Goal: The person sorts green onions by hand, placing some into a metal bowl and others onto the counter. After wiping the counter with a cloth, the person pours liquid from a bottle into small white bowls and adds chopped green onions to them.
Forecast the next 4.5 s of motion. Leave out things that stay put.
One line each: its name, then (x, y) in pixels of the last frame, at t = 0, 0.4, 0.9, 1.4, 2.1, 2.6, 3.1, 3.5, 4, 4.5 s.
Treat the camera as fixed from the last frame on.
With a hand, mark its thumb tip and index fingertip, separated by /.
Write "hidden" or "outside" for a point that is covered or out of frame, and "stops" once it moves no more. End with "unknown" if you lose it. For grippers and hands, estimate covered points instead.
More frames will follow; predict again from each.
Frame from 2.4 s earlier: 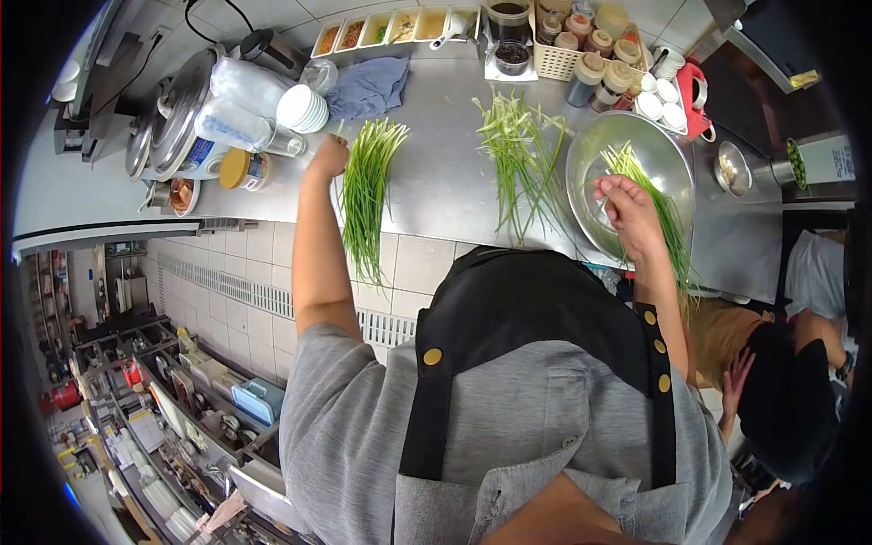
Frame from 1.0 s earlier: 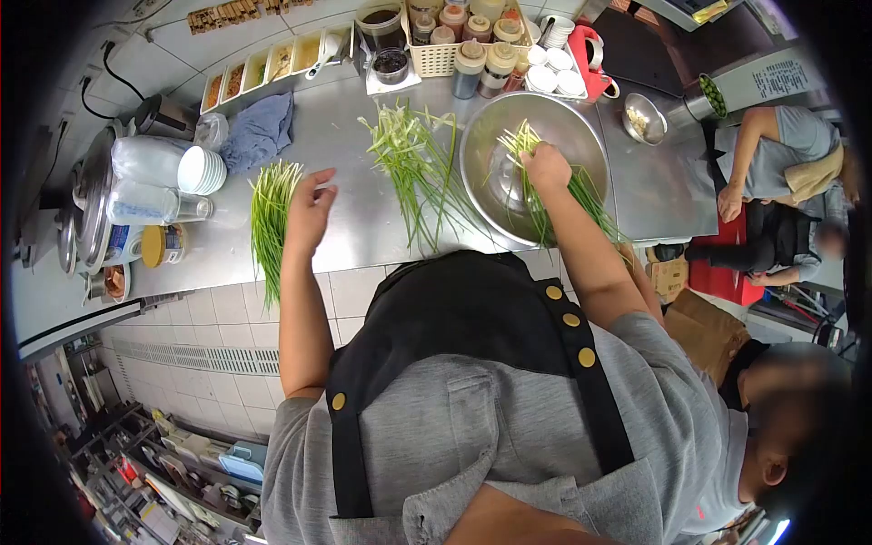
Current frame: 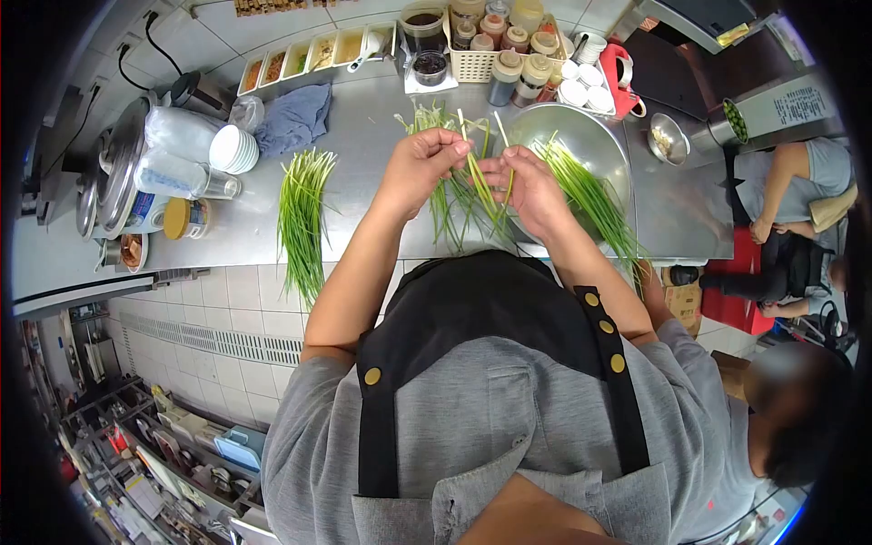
green onion stalk: (476, 170) (473, 178) (474, 175) (482, 184) (514, 154) (491, 159) (467, 189) (465, 199) (453, 185) (440, 171)
green onion stalk: (510, 161) (518, 157) (521, 159) (526, 166) (563, 142) (544, 144) (493, 160) (481, 159) (499, 172) (450, 165)
left hand: (466, 146)/(469, 146) (466, 148)/(469, 150) (452, 158)/(447, 157) (408, 119)/(405, 119) (448, 126)/(441, 111) (453, 115)/(446, 103) (478, 153)/(484, 150) (481, 160)/(484, 159) (433, 143)/(426, 125) (454, 122)/(461, 121)
right hand: (507, 148)/(505, 164) (476, 173)/(509, 174) (479, 179)/(512, 177) (487, 189)/(521, 186) (515, 152)/(549, 157) (496, 161)/(531, 166) (471, 169)/(484, 181) (486, 173)/(483, 188) (500, 169)/(490, 178) (455, 145)/(454, 146)

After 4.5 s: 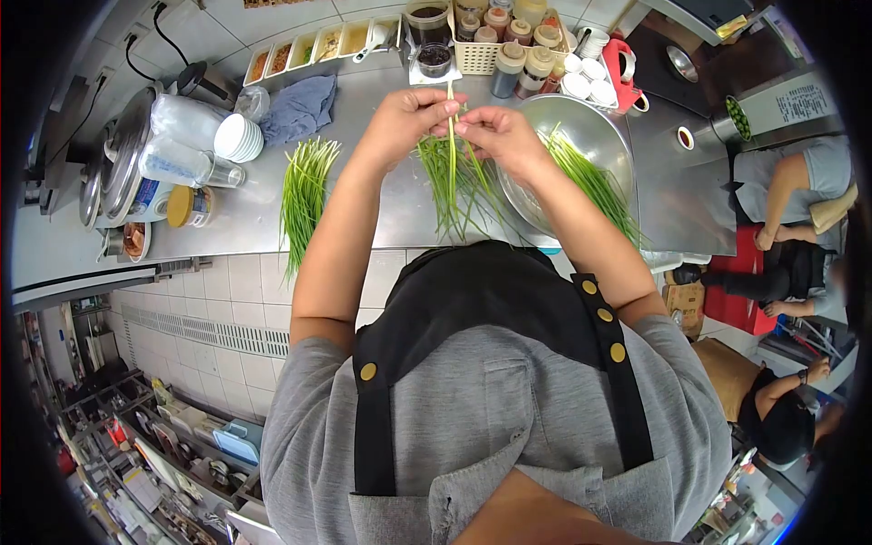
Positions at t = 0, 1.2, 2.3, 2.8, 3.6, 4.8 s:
green onion stalk: (443, 153) (330, 99) hidden hidden hidden hidden
green onion stalk: (452, 147) (340, 109) hidden hidden hidden hidden
left hand: (457, 105)/(463, 104) (282, 61)/(289, 58) (403, 164)/(403, 157) (365, 161)/(361, 156) (327, 146)/(316, 139) (478, 120)/(478, 122)
right hand: (458, 129)/(457, 130) (446, 182)/(444, 189) (442, 149)/(436, 146) (466, 145)/(460, 136) (565, 166)/(569, 164) (502, 134)/(500, 135)

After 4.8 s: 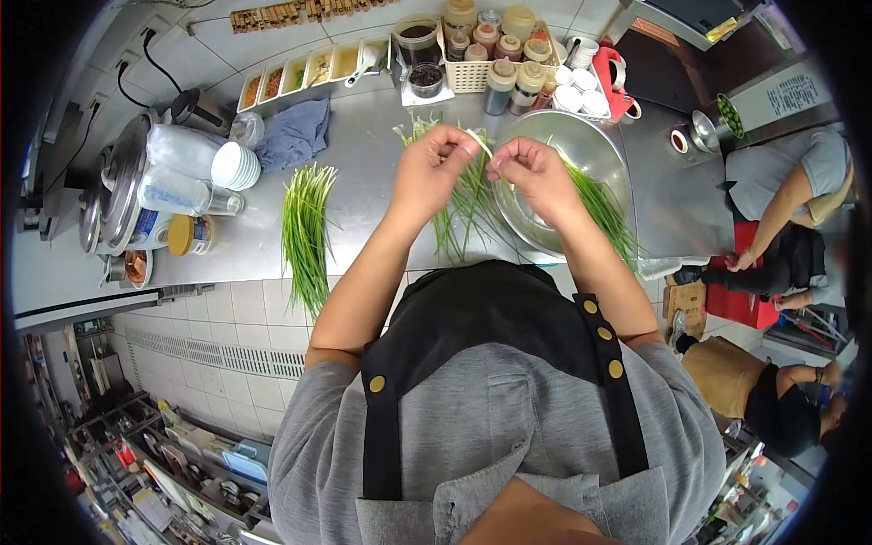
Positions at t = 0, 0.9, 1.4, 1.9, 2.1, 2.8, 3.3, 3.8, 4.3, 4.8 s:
thin green onion stalk: (488, 153) (532, 146) (551, 144) (511, 163) (492, 172) (483, 183) (478, 191) (506, 183) (445, 177) (361, 180)
left hand: (473, 149)/(473, 150) (442, 125)/(465, 108) (392, 163)/(407, 132) (461, 168)/(465, 148) (481, 161)/(477, 148) (470, 169)/(465, 170) (450, 158)/(439, 156) (420, 181)/(414, 174) (422, 152)/(436, 153) (352, 151)/(370, 153)
right hand: (497, 161)/(495, 161) (550, 156)/(550, 160) (554, 143)/(550, 144) (515, 148)/(510, 151) (497, 162)/(492, 164) (487, 191)/(484, 189) (483, 202)/(484, 202) (504, 187)/(503, 186) (487, 211)/(485, 207) (572, 179)/(576, 180)

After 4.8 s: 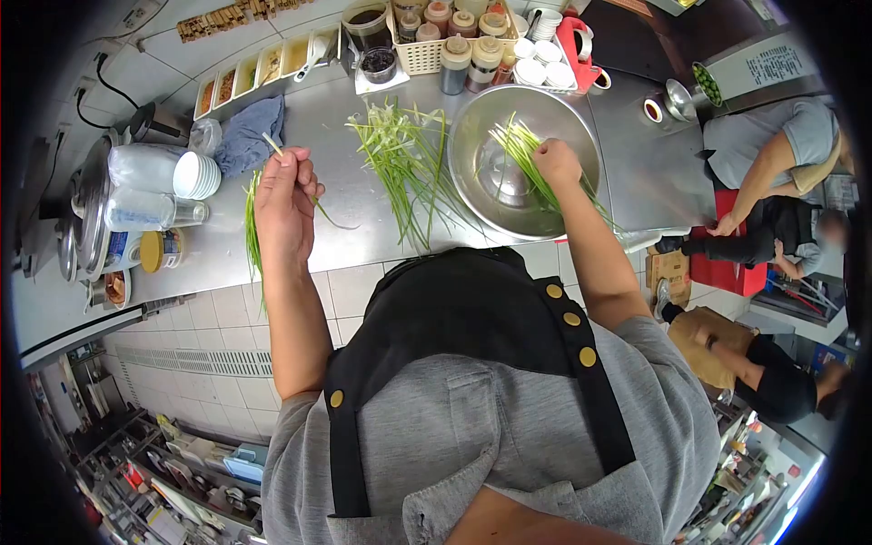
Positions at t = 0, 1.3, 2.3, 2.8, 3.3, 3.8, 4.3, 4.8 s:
thin green onion stalk: (300, 184) (373, 134) (331, 128) (341, 119) (256, 135) (215, 255) (236, 199) hidden
green onion stalk: hidden (432, 165) (446, 187) (457, 166) (312, 152) (219, 260) (239, 205) hidden
left hand: (288, 155)/(306, 155) (406, 135)/(408, 126) (352, 133)/(349, 132) (366, 115)/(357, 106) (252, 116)/(269, 114) (202, 209)/(204, 199) (240, 202)/(237, 193) (254, 208)/(248, 194)
right hand: (537, 155)/(542, 155) (428, 159)/(430, 158) (436, 179)/(436, 179) (440, 150)/(443, 149) (410, 199)/(405, 199) (486, 175)/(481, 176) (533, 159)/(527, 160) (554, 152)/(549, 151)

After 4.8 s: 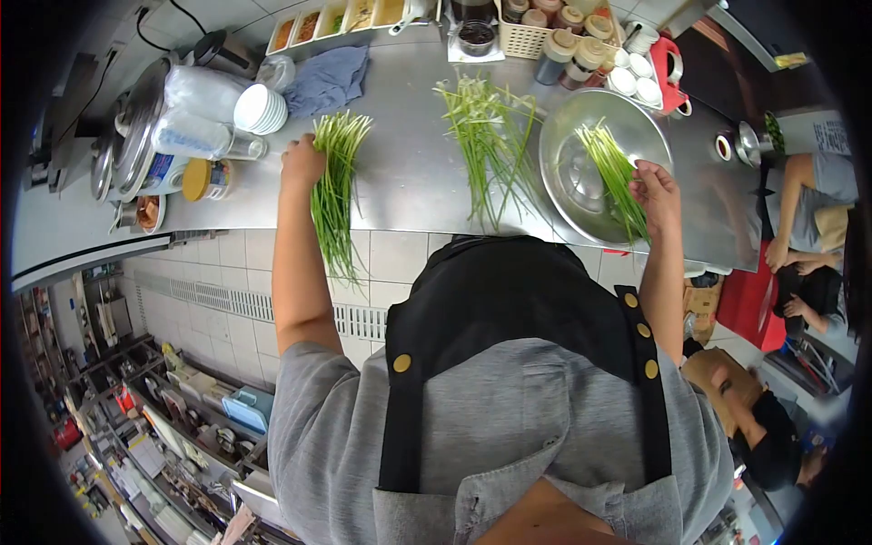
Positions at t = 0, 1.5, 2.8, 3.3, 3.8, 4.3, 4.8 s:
green onion stalk: hidden (524, 168) (520, 161) (304, 170) hidden hidden hidden
left hand: (322, 152)/(318, 137) (475, 129)/(467, 122) (520, 159)/(521, 159) (314, 156)/(298, 149) (318, 158)/(300, 152) (401, 164)/(388, 162) (431, 163)/(420, 162)
right hand: (642, 167)/(637, 165) (538, 179)/(534, 181) (520, 174)/(515, 173) (595, 164)/(588, 158) (688, 179)/(687, 176) (606, 170)/(617, 165) (636, 166)/(636, 167)

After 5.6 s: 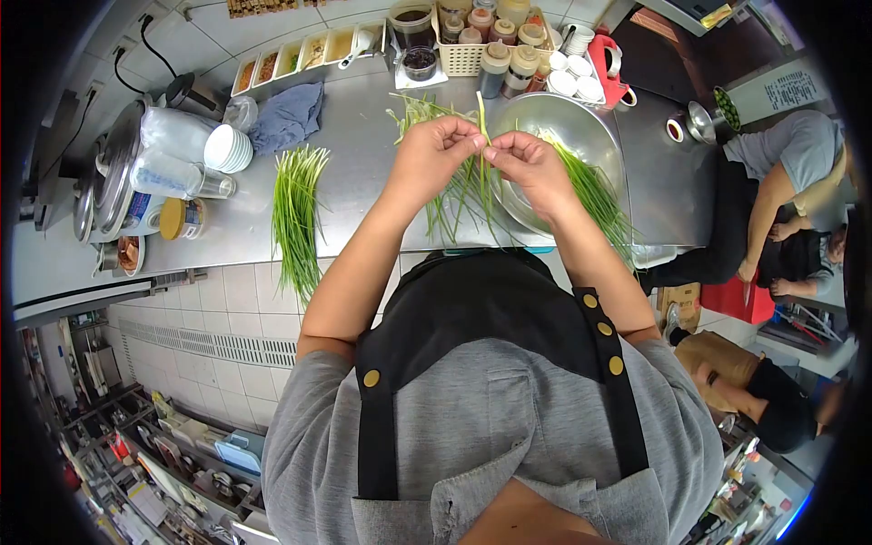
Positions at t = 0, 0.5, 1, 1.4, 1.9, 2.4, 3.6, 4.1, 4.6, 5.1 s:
green onion stalk: (486, 153) (484, 164) (492, 163) (491, 160) (492, 174) (507, 172) (500, 169) (473, 158) (351, 119) (243, 215)
left hand: (481, 141)/(479, 141) (468, 143)/(468, 143) (468, 147)/(462, 144) (434, 123)/(425, 119) (411, 104)/(414, 108) (419, 135)/(411, 120) (420, 144)/(413, 139) (458, 138)/(465, 138) (311, 93)/(320, 90) (245, 186)/(239, 190)
right hand: (491, 149)/(488, 149) (480, 155)/(479, 151) (484, 160)/(490, 161) (489, 162)/(489, 164) (469, 171)/(465, 169) (484, 177)/(483, 180) (478, 175)/(477, 178) (474, 157)/(466, 161) (485, 194)/(478, 201) (546, 163)/(535, 165)

